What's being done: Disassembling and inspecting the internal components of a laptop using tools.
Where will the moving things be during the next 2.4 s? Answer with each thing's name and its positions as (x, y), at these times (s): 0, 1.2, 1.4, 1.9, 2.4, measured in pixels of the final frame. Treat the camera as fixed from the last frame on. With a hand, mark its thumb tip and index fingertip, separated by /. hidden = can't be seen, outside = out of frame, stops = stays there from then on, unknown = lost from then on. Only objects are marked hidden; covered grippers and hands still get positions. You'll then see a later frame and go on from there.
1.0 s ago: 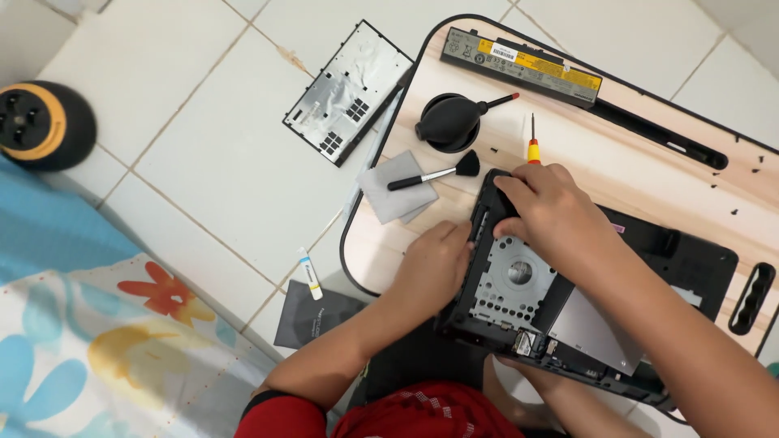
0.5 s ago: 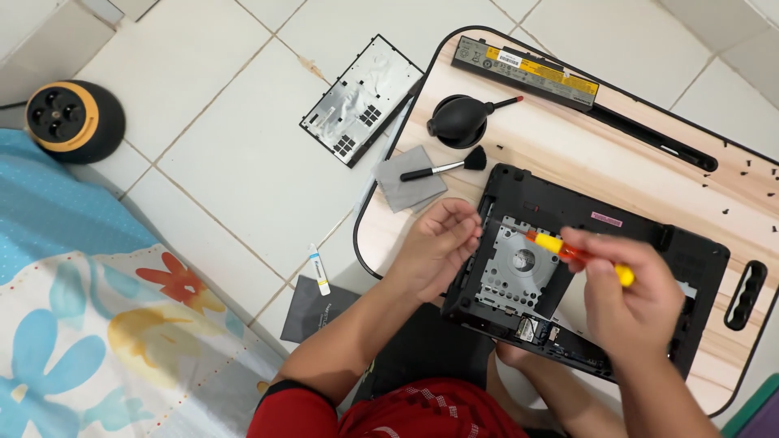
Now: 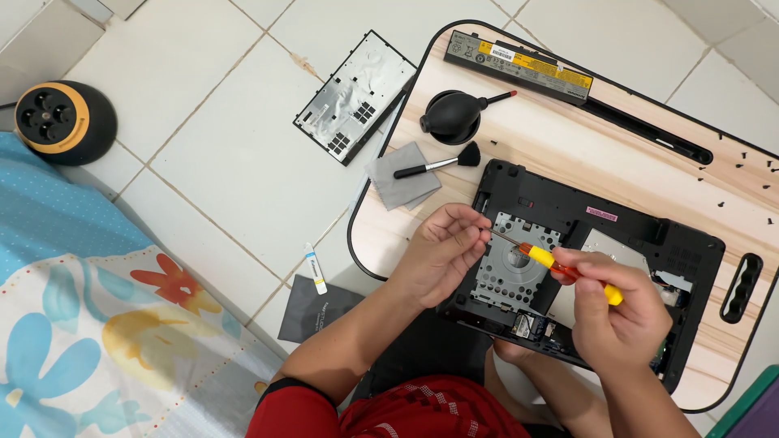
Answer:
red and yellow screwdriver: (557, 264) (542, 262) (546, 256) (546, 224) (517, 200)
left hand: (473, 230)/(473, 218) (471, 226)/(470, 220) (472, 223)/(471, 216) (462, 222)/(457, 204) (472, 223)/(462, 219)
right hand: (587, 277)/(582, 266) (559, 265)/(557, 255) (542, 260)/(554, 245) (540, 225)/(552, 205) (509, 206)/(510, 177)

